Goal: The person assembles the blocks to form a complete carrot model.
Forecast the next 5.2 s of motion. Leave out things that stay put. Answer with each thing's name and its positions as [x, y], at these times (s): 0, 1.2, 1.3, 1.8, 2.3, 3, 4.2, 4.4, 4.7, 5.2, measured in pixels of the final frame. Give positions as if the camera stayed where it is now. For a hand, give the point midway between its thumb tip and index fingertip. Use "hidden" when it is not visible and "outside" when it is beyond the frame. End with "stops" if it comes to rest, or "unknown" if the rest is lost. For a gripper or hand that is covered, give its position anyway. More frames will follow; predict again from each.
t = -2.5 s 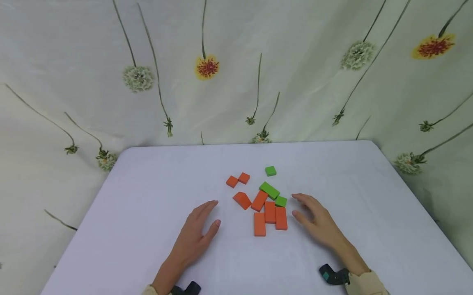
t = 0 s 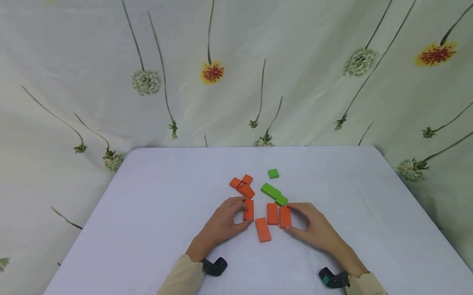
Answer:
orange rectangular block: [248, 210] [240, 228] [239, 228] [238, 228] [240, 227] stops
orange rectangular block: [285, 217] [275, 253] [271, 256] [259, 253] [257, 233] [251, 223] stops
orange rectangular block: [273, 214] [273, 214] [273, 214] [273, 214] [274, 207] [277, 198] stops
orange rectangular block: [263, 229] [261, 231] [260, 231] [258, 218] [261, 202] [261, 195] stops
small green square block: [282, 200] [282, 200] [282, 200] [282, 200] [286, 198] [289, 197] [288, 197] [288, 197] [288, 197] [290, 191]
left hand: [241, 215] [235, 228] [235, 228] [233, 227] [234, 227] [234, 225] stops
right hand: [277, 216] [263, 251] [260, 255] [247, 253] [244, 230] [242, 222] [246, 216] [252, 212] [261, 206] [267, 202]

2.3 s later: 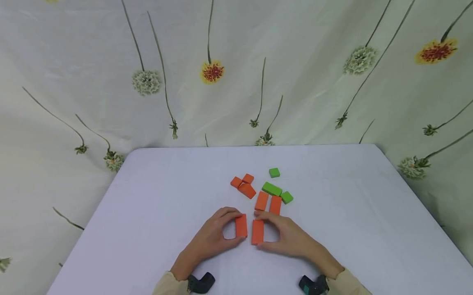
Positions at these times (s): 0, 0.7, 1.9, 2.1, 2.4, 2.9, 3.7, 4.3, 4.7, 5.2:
orange rectangular block: [258, 232] [253, 222] stops
orange rectangular block: [275, 206] [278, 197] [277, 198] [277, 198] [277, 198] [276, 199] [275, 201] [272, 209] [268, 216] [264, 222]
right hand: [245, 230] [243, 221] [248, 216] [253, 211] [262, 205] [268, 201] [266, 205] [262, 209] [257, 216] [253, 222]

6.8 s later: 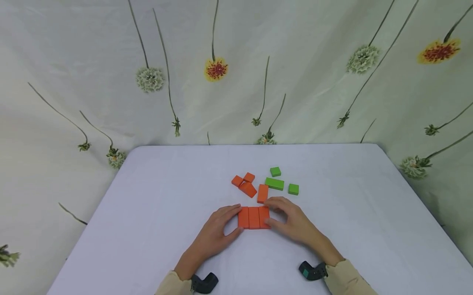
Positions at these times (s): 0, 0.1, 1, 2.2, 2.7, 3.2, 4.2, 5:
small orange square block: [236, 180] [236, 180] [236, 180] [238, 182] [240, 185] [242, 186] [248, 198] [252, 219]
right hand: [255, 213] [254, 210] [240, 184] [233, 187] [233, 187] [235, 188] [243, 198] [245, 220]

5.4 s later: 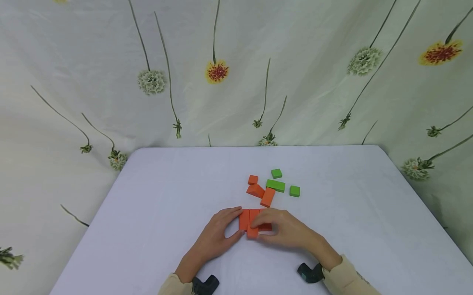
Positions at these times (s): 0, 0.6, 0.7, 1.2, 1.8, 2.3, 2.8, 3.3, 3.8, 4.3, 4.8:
right hand: [245, 233] [245, 239] [245, 238] [245, 238] [247, 212] [249, 190] [248, 181] [247, 182] [250, 182] stops

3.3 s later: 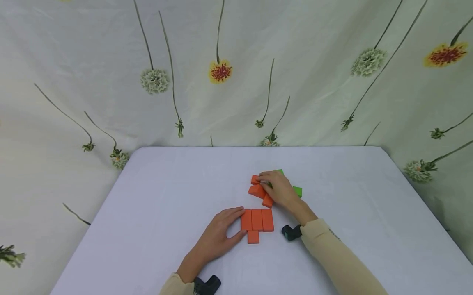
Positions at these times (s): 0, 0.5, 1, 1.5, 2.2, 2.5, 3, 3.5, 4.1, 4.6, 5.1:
small orange square block: [256, 179] [258, 180] [260, 180] [262, 180] [267, 185] [268, 190] [269, 196] [270, 204] [268, 214] [267, 225] [265, 234]
right hand: [249, 182] [252, 182] [253, 182] [255, 181] [260, 187] [261, 191] [262, 198] [262, 206] [261, 215] [260, 226] [259, 234]

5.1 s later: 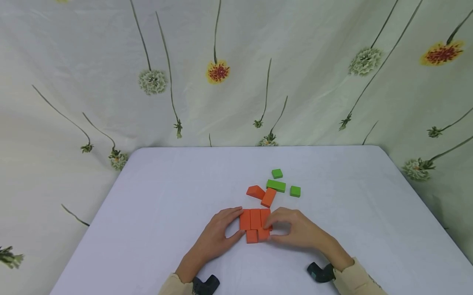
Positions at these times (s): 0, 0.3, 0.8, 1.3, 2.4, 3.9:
orange rectangular block: [268, 197] [268, 197] [268, 197] [268, 197] [268, 197] [278, 202]
right hand: [257, 233] [256, 237] [256, 239] [256, 239] [261, 201] [268, 203]

